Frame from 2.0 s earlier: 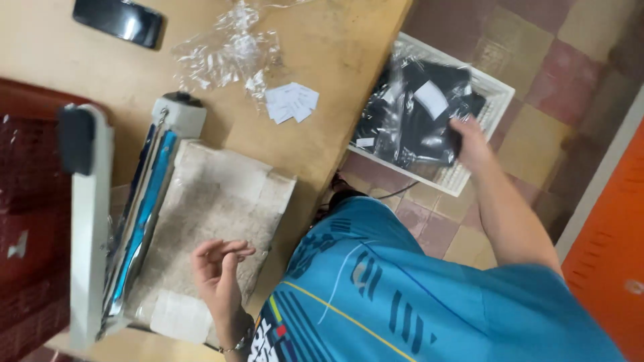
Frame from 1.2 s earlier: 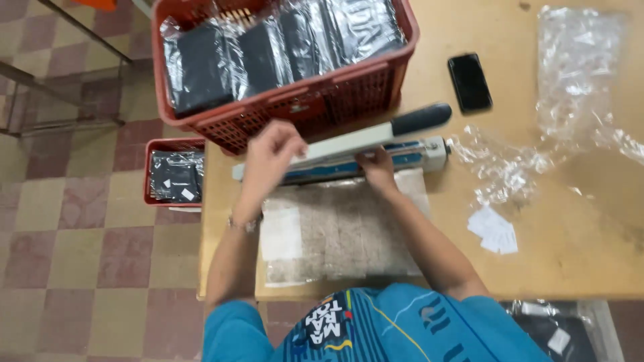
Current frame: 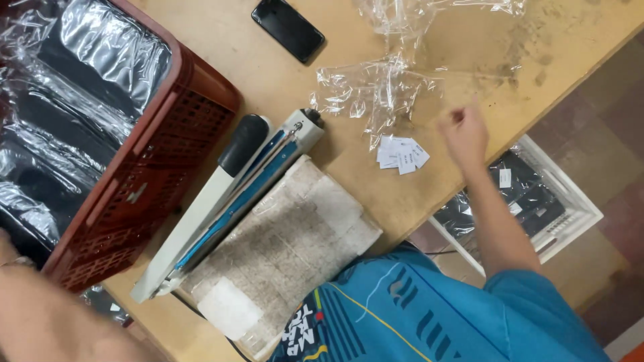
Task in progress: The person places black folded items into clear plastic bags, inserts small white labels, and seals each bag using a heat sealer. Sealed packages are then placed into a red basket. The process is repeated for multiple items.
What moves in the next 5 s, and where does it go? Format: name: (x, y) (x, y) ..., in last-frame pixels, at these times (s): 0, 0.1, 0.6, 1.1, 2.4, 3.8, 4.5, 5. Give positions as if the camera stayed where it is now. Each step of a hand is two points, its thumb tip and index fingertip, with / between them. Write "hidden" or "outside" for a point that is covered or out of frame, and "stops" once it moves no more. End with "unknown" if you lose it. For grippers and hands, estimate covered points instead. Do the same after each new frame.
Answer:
black folded item in clear plastic bag: (43, 290) (53, 300) (115, 357) (304, 275) (296, 297) (303, 292) (305, 277) (306, 267)
small white label: (413, 158) (413, 158) (403, 149) (373, 175) (239, 231) (303, 286) (315, 266) (326, 250)
right hand: (438, 123)/(453, 115) (412, 154)/(427, 144) (395, 160)/(412, 147) (386, 179)/(382, 166) (247, 212)/(241, 216) (285, 251)/(289, 254) (293, 246)/(293, 240) (303, 257)/(299, 248)

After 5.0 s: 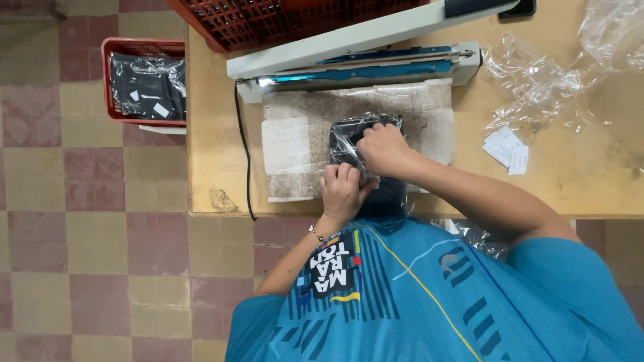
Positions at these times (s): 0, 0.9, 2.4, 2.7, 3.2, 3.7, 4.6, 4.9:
small white label: (400, 162) (466, 138) (546, 175) stops
small white label: hidden hidden (516, 120) (530, 117) (516, 122) (520, 122) (499, 124) (444, 131)
left hand: (379, 183)/(357, 181) (462, 132)/(458, 127) (515, 108)/(515, 105) (527, 113)/(527, 108) (529, 118)/(524, 109) (532, 115)/(524, 109) (497, 138)/(492, 139) (450, 160)/(453, 155)
right hand: (366, 160)/(368, 151) (473, 139)/(481, 130) (553, 131)/(560, 122) (522, 122)/(548, 112) (518, 127)/(523, 113) (528, 125)/(526, 113) (517, 136)/(502, 138) (451, 142)/(452, 140)

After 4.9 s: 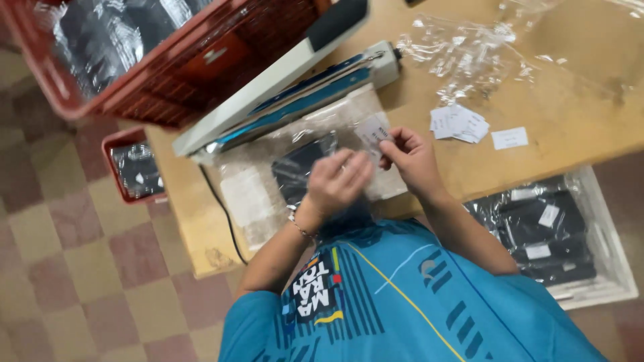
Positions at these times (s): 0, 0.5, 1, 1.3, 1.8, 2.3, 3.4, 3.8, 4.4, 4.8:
black folded item in clear plastic bag: (320, 186) (325, 187) (333, 193) (330, 185) (302, 240) (318, 191) (311, 156) (309, 154) (303, 155) (303, 153)
small white label: (373, 135) (317, 121) (316, 198) (314, 182) (310, 188) (306, 194) (299, 149) (297, 145) hidden hidden
left hand: (369, 170)/(371, 164) (298, 167)/(292, 165) (295, 161)/(289, 158) (270, 158)/(268, 152) (226, 296)/(219, 292) (254, 134)/(248, 135) (254, 129)/(243, 135) (247, 128)/(241, 136) (324, 136)/(301, 114) (328, 136)/(307, 109)
right hand: (381, 144)/(382, 141) (302, 121)/(300, 121) (307, 188)/(318, 174) (311, 144)/(335, 138) (364, 238)/(373, 223) (321, 107)/(324, 107) (324, 65)/(332, 72) (326, 71)/(331, 74) (284, 85)/(289, 85) (265, 77)/(287, 63)

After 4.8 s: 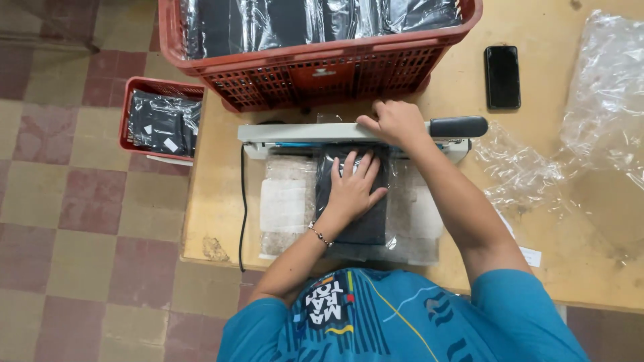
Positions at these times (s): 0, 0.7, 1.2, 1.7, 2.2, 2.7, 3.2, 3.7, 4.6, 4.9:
left hand: (386, 191)/(378, 159) (324, 197)/(307, 192) (317, 211)/(316, 219) (348, 196)/(339, 194) (352, 190)/(346, 183) (353, 192)/(347, 189) (353, 189)/(346, 187) (350, 189)/(346, 184) stops

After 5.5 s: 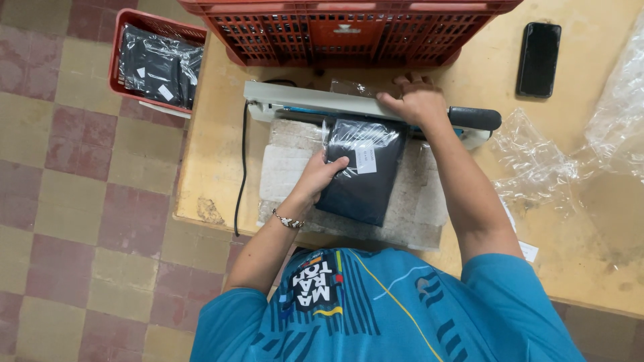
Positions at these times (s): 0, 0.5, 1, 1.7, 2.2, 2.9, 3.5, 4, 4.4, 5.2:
black folded item in clear plastic bag: (361, 171) (371, 170) (371, 171) (371, 169) (379, 168) (391, 179) (397, 209) stops
heat sealer with black-handled lever: (369, 109) (369, 107) (369, 107) (377, 105) (381, 102) (390, 87) (380, 102) stops
small white label: (365, 159) (377, 158) (377, 158) (373, 159) (381, 157) (392, 169) (399, 211) hidden hidden hidden
left hand: (353, 158)/(348, 155) (370, 158)/(362, 152) (372, 162)/(366, 154) (360, 167)/(357, 151) (371, 167)/(357, 165) (385, 96)/(377, 89) (350, 160)/(352, 168) (335, 142)/(327, 148) (334, 140)/(325, 148) (330, 174)/(316, 182)
right hand: (378, 96)/(396, 83) (379, 95)/(395, 82) (379, 95)/(395, 83) (406, 71)/(403, 69) (400, 139)/(411, 133) (418, 157)/(423, 149) (397, 180)/(388, 171) (342, 182)/(353, 153) (344, 182)/(353, 152) (351, 193)/(361, 158)

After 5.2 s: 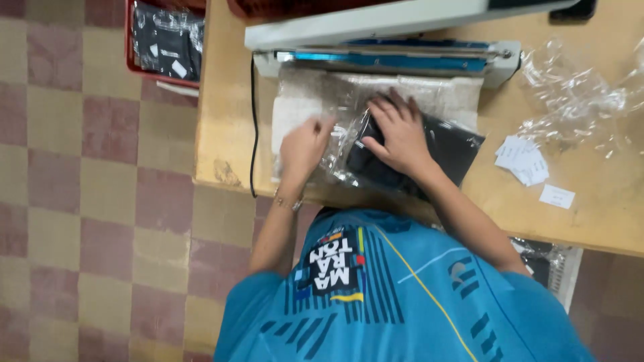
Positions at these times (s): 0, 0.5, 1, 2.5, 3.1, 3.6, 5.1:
black folded item in clear plastic bag: (415, 151) (366, 160) (363, 157) (370, 143) (365, 147) (378, 129) (385, 117)
heat sealer with black-handled lever: (382, 32) (382, 32) (382, 32) (382, 32) (382, 32) (382, 32) (387, 47)
small white label: hidden (367, 150) (364, 149) (371, 135) (365, 138) (379, 119) (387, 105)
left hand: (337, 120)/(324, 133) (331, 78)/(319, 75) (329, 79)/(326, 78) (339, 77)/(334, 89) (332, 78)/(326, 74) (342, 62)/(332, 68) outside
right hand: (360, 140)/(369, 102) (399, 109)/(427, 84) (415, 69)/(421, 71) (387, 71)/(383, 69) (409, 79)/(416, 79) (432, 41)/(434, 54) (395, 32)/(431, 19)

